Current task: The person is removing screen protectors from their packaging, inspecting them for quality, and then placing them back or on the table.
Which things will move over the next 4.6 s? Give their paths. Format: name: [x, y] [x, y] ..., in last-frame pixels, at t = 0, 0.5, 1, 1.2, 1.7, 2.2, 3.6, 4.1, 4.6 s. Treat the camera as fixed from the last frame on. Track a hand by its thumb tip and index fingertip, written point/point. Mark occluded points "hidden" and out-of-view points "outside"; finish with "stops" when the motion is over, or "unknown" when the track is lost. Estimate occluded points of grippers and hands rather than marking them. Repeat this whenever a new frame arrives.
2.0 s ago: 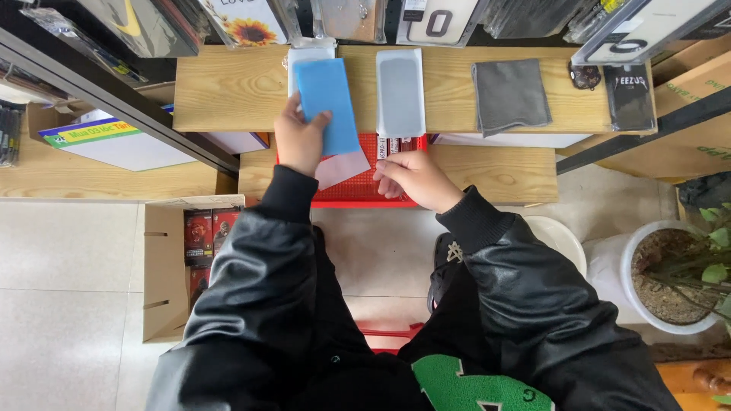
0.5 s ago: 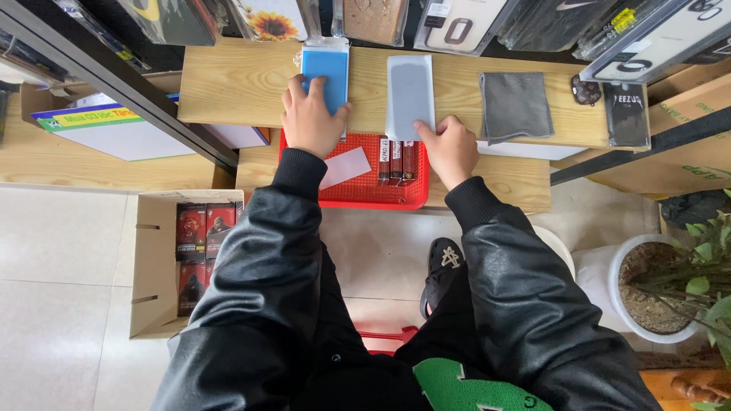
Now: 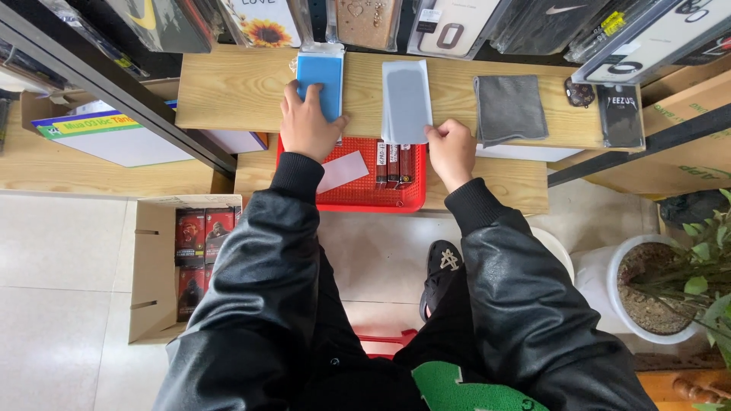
white paper sleeve: [407, 103] [408, 104] [391, 131] [371, 143] [393, 182] [396, 185] [419, 221] [440, 260] [423, 259]
black glass screen protector with eagle logo: hidden hidden [391, 135] [372, 147] [391, 187] [394, 161] [421, 169] [462, 185] [435, 201]
left hand: [344, 121]/[320, 90] [349, 112]/[328, 81] [364, 134]/[374, 117] [338, 110]/[400, 112] [349, 150]/[423, 162] [374, 171]/[417, 180] [423, 200]/[437, 202] [437, 250]/[468, 254] [407, 206]/[464, 220]
right hand: [427, 128]/[433, 135] [429, 123]/[431, 131] [418, 176]/[427, 175] [401, 188]/[410, 179] [386, 253]/[384, 246] [386, 217]/[387, 219] [456, 166]/[415, 139] [514, 135]/[470, 116] [482, 142]/[443, 136]

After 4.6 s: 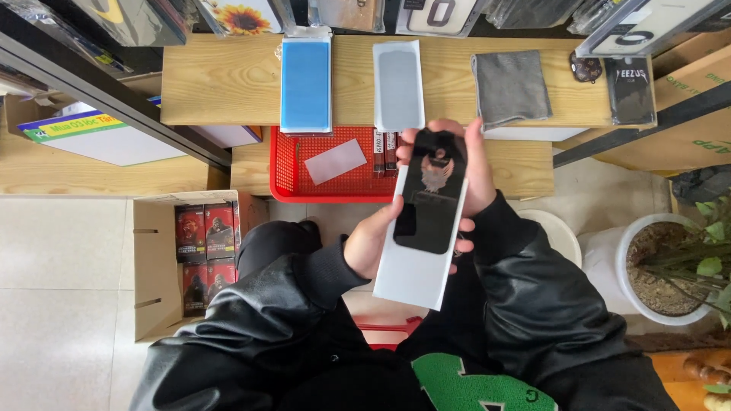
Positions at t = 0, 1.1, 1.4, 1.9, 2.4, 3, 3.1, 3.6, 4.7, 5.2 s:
white paper sleeve: [413, 257] [377, 202] [360, 188] [347, 181] [377, 204] [361, 197] [369, 199] [356, 180] [356, 177] [366, 197]
black glass screen protector with eagle logo: [431, 191] [385, 195] [368, 182] [354, 174] [385, 203] [369, 191] [380, 196] [359, 173] [360, 171] [375, 189]
left hand: [399, 198]/[460, 210] [356, 155]/[401, 156] [329, 143]/[381, 137] [314, 142]/[368, 136] [361, 164]/[401, 165] [331, 146]/[388, 149] [351, 158]/[396, 163] [319, 136]/[377, 133] [325, 138]/[379, 134] [347, 142]/[389, 151]
right hand: [478, 126]/[437, 120] [409, 186]/[386, 139] [385, 229]/[355, 182] [375, 263]/[341, 222] [420, 178]/[400, 125] [379, 238]/[346, 194] [401, 209]/[367, 157] [378, 266]/[341, 212] [374, 255]/[343, 198] [375, 225]/[347, 176]

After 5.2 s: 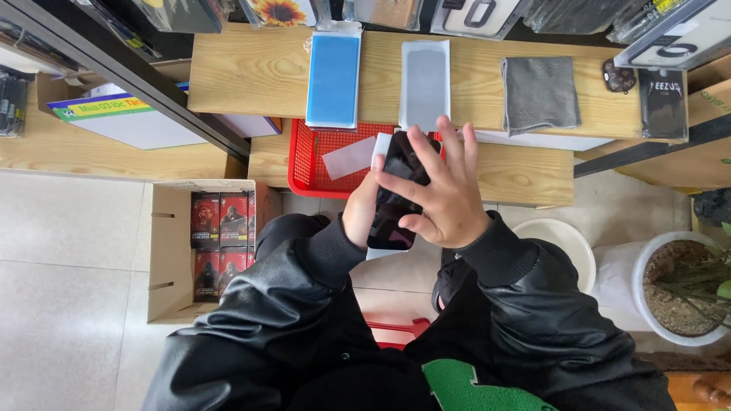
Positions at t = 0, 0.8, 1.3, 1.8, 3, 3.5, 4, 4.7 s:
white paper sleeve: [391, 199] [398, 205] [384, 185] [393, 199] [370, 173] [345, 149] [360, 164] [344, 162]
black glass screen protector with eagle logo: [400, 191] [408, 201] [391, 177] [404, 194] [377, 163] [349, 145] [368, 154] [346, 151]
left hand: [376, 142]/[416, 154] [395, 164]/[417, 154] [355, 132]/[412, 138] [388, 139]/[420, 150] [346, 128]/[390, 126] [316, 123]/[365, 109] [328, 129]/[337, 96] [296, 123]/[324, 93]
right hand: [400, 228]/[374, 176] [428, 187]/[422, 123] [390, 253]/[363, 194] [408, 213]/[386, 155] [418, 221]/[401, 147] [403, 254]/[380, 181] [396, 268]/[366, 213] [411, 249]/[390, 193]

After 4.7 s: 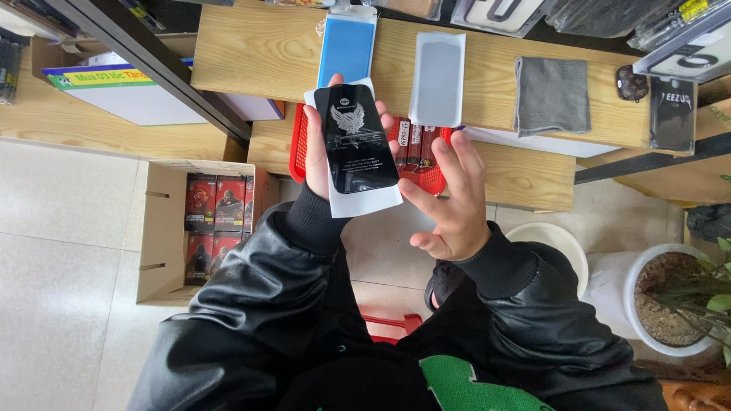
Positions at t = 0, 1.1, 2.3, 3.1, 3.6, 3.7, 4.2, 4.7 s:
white paper sleeve: [354, 151] [365, 163] [403, 179] [410, 165] [384, 164] [386, 164] stops
black glass screen protector with eagle logo: [356, 139] [384, 158] [420, 203] [423, 185] [477, 175] [478, 175] [480, 171] [477, 166]
left hand: [308, 107]/[338, 77] [360, 125]/[366, 89] [436, 221]/[439, 143] [446, 207]/[422, 113] [397, 159]/[392, 103] [396, 160]/[393, 104] [397, 153]/[399, 103] [399, 144]/[400, 103]
right hand: [420, 245]/[402, 185] [407, 282]/[378, 226] [446, 230]/[427, 177] [438, 183]/[437, 127] [522, 147]/[453, 139] [529, 148]/[456, 142] [518, 160]/[458, 141] [519, 151]/[471, 131]

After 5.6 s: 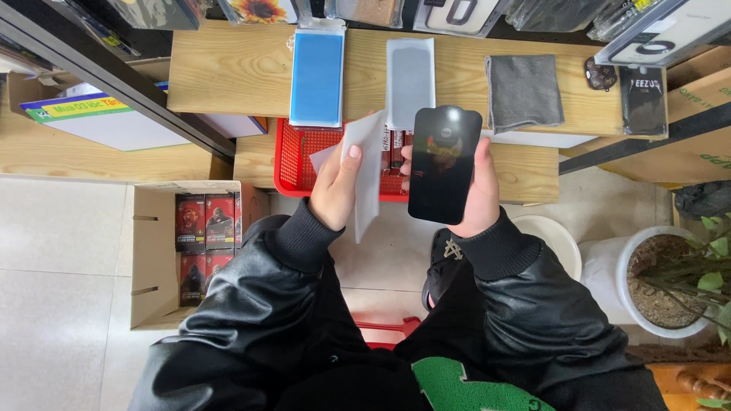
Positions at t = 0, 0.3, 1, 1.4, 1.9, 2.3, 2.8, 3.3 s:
white paper sleeve: [365, 174] [374, 172] [381, 161] [382, 163] [392, 192] [393, 198] [399, 202] [380, 179]
black glass screen protector with eagle logo: [444, 166] [445, 166] [479, 131] [470, 134] [422, 147] [415, 156] [398, 206] [380, 181]
left hand: [353, 141]/[376, 123] [369, 147]/[378, 166] [377, 162]/[381, 160] [376, 166]/[380, 160] [395, 177]/[395, 168] [398, 173]/[395, 168] [405, 171]/[403, 162] [378, 158]/[375, 146]
right hand: [489, 137]/[419, 138] [488, 144]/[422, 135] [529, 121]/[531, 86] [513, 120]/[515, 95] [440, 155]/[443, 124] [425, 166]/[417, 145] [409, 180]/[409, 154] [381, 210]/[370, 199]

